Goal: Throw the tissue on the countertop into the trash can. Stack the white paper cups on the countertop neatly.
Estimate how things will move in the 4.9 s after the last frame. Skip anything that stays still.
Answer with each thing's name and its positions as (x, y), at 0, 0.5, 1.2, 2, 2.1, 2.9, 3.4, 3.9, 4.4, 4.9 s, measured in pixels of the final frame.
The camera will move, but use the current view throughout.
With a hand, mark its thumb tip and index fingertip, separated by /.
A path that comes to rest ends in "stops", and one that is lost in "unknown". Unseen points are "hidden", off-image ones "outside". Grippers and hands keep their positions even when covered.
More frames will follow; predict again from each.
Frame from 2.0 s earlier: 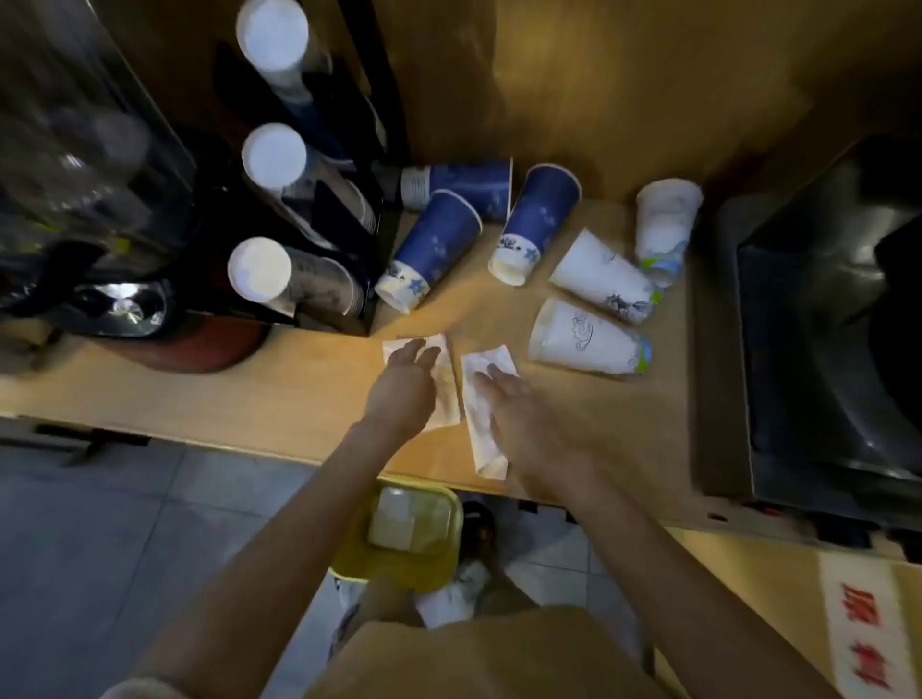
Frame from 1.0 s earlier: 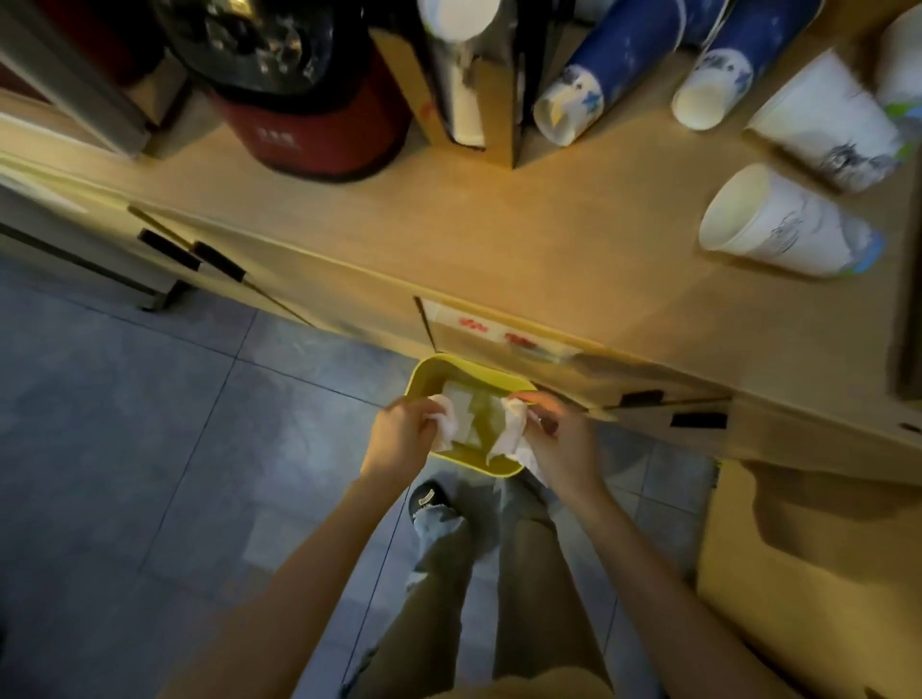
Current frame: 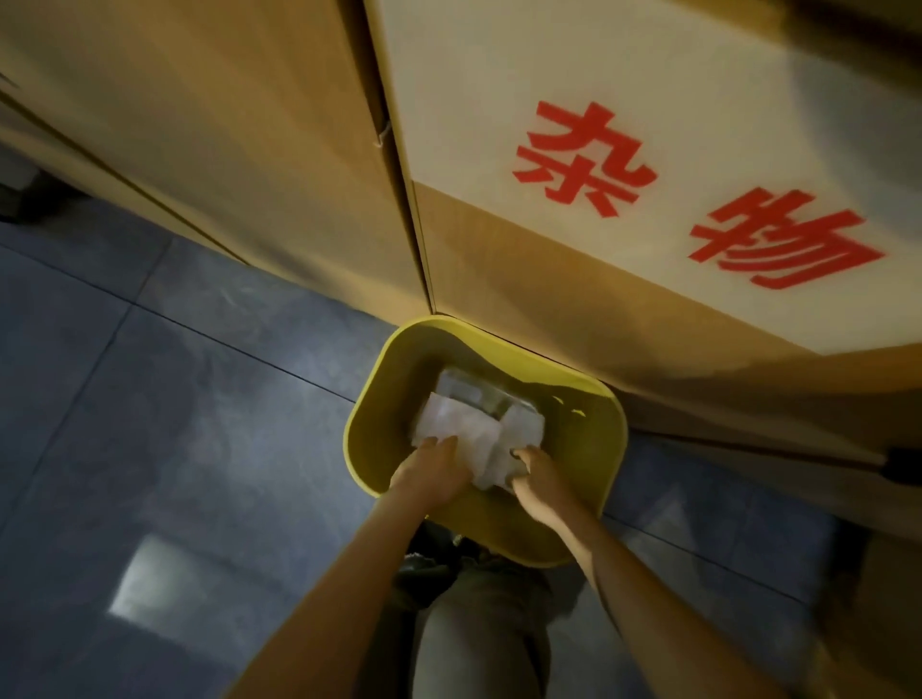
white tissue: (455, 429) (488, 481) (488, 481) hidden hidden hidden hidden hidden hidden hidden
white tissue: (513, 441) (529, 460) (529, 460) hidden hidden hidden hidden hidden hidden hidden
left hand: (471, 464)/(453, 441) (482, 437)/(465, 468) unknown
right hand: (512, 468)/(510, 452) (570, 430)/(558, 461) unknown

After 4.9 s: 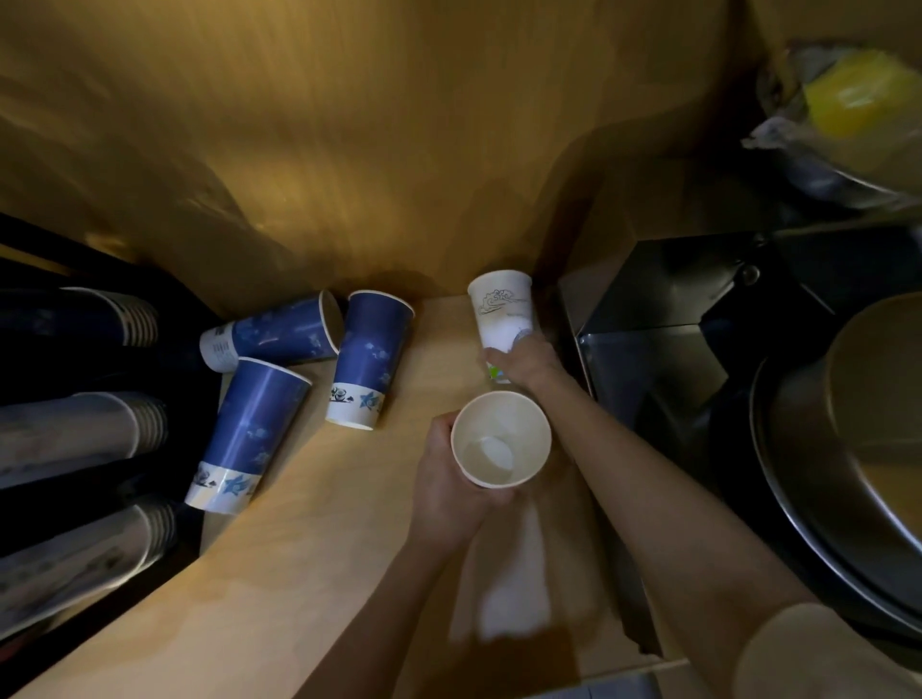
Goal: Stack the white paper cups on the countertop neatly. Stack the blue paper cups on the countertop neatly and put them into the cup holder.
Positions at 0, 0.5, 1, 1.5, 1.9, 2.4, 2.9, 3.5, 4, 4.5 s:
white paper cup: (500, 440) (501, 441) (489, 467) (510, 458) (524, 453) (512, 437) stops
white paper cup: (500, 445) (501, 446) (490, 467) (509, 453) (523, 449) (513, 448) stops
white paper cup: (503, 320) (532, 262) (528, 407) (512, 445) (528, 442) (520, 431) stops
blue paper cup: (248, 434) (248, 434) (248, 434) (248, 434) (248, 434) (248, 434) (257, 408) (253, 403) (151, 295) (290, 387)
blue paper cup: (369, 357) (369, 357) (369, 357) (369, 357) (369, 357) (369, 357) (368, 350) (363, 344) (359, 410) (365, 422)
left hand: (523, 489)/(481, 423) (529, 489)/(475, 421) (544, 486)/(481, 415) (547, 480)/(490, 422) (549, 501)/(501, 407) (306, 411)/(290, 404) (281, 418)/(209, 374) (277, 430)/(199, 383) (215, 351)/(79, 262) (333, 453)/(245, 362)
right hand: (484, 352)/(525, 341) (511, 295)/(522, 300) (487, 479)/(549, 394) (487, 481)/(553, 396) (530, 433)/(565, 396) (421, 335)/(451, 316) (334, 385)/(390, 337) (335, 401)/(356, 376) (345, 470)/(359, 415) (341, 453)/(360, 416)

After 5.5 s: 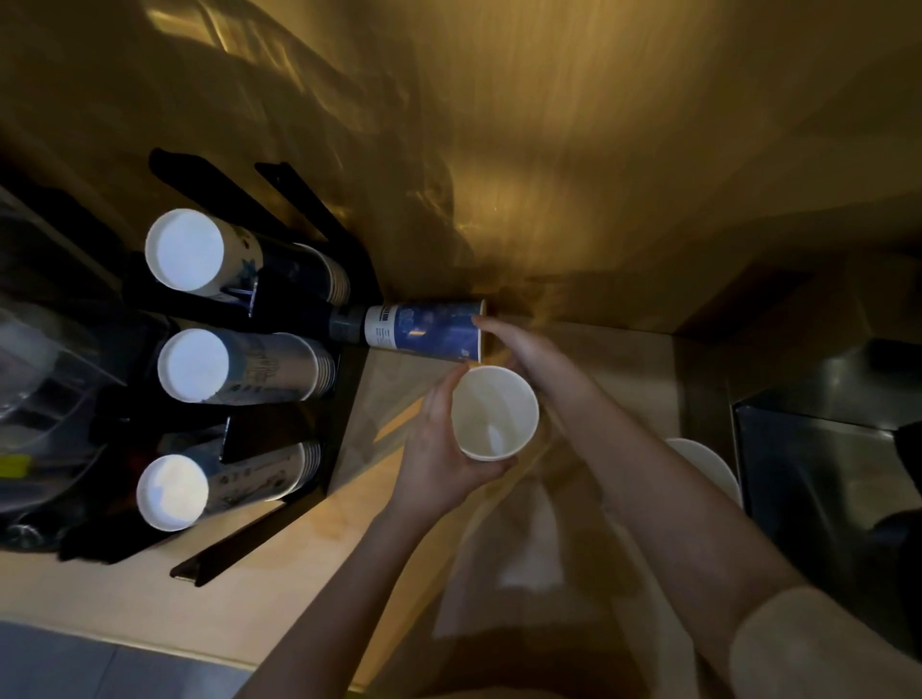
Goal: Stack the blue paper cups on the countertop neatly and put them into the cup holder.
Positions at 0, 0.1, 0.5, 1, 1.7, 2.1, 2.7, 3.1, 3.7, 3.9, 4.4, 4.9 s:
blue paper cup: (493, 414) (493, 414) (496, 414) (499, 407) (494, 418) (496, 401) (492, 375) (319, 280) (45, 136) (106, 162) (125, 154) (182, 212)
blue paper cup: (491, 421) (492, 420) (495, 419) (498, 416) (493, 429) (494, 412) (481, 383) (292, 269) outside (70, 142) (97, 135) (167, 200)
blue paper cup: (426, 329) (428, 329) (433, 326) (509, 246) (499, 381) (497, 395) (499, 377) (322, 300) (61, 160) (118, 183) (138, 173) (189, 223)
left hand: (520, 458)/(468, 362) (521, 459)/(468, 362) (519, 460)/(472, 358) (525, 457)/(475, 361) (529, 453)/(472, 364) (522, 460)/(472, 372) (499, 455)/(490, 321) (278, 429)/(358, 367) outside outside outside (154, 187)/(52, 78)
right hand: (473, 320)/(486, 339) (468, 308)/(479, 338) (471, 304)/(471, 324) (570, 225)/(575, 224) (474, 435)/(510, 324) (473, 455)/(513, 351) (541, 329)/(496, 418) (337, 316)/(318, 330) (60, 271)/(127, 119) (137, 275)/(188, 145) (158, 253)/(206, 149) (181, 211)/(184, 131)

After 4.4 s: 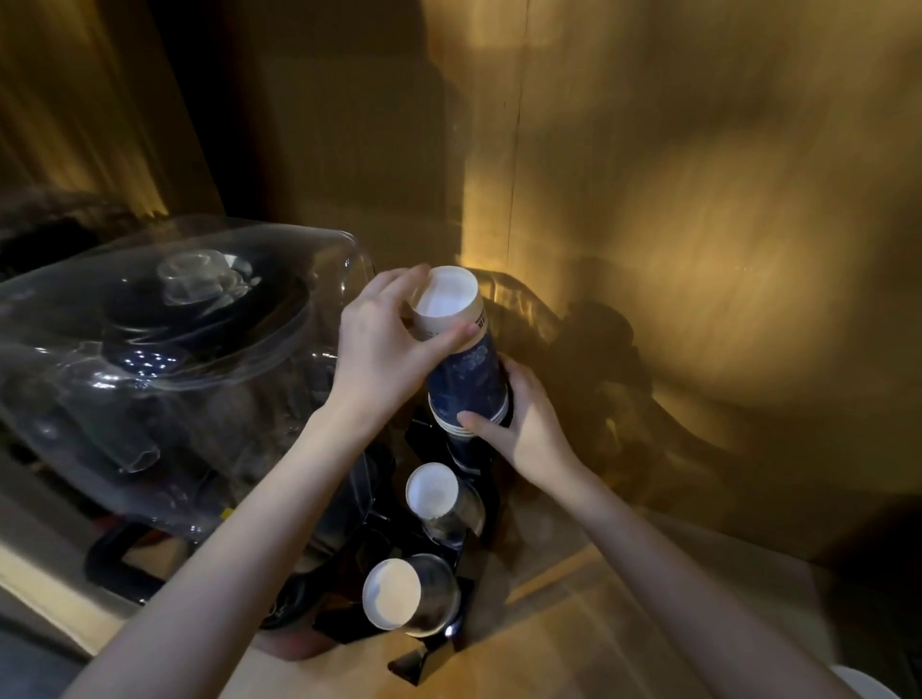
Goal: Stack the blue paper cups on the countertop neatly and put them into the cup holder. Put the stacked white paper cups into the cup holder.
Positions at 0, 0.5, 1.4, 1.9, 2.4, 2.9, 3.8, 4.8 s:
white paper cup: hidden hidden hidden hidden outside (722, 634) (391, 595) (374, 606)
white paper cup: hidden hidden hidden hidden outside (687, 593) (414, 560) (393, 581)
white paper cup: hidden hidden hidden hidden outside (730, 650) (389, 603) (374, 612)
blue paper cup: (461, 356) (463, 388) (466, 402) stops
blue paper cup: (460, 347) (464, 381) (465, 396) (465, 404) stops
blue paper cup: (462, 366) (463, 395) (466, 407) stops
left hand: (475, 321)/(426, 261) (482, 377)/(447, 319) (516, 414)/(495, 351) (786, 629)/(767, 554) outside (698, 604)/(718, 663) outside/(362, 538) (381, 629)/(369, 539)
right hand: (458, 412)/(492, 356) (479, 390)/(490, 347) (532, 422)/(523, 400) (834, 643)/(845, 596) outside (793, 681)/(800, 662) (345, 678)/(410, 569) (372, 626)/(403, 551)

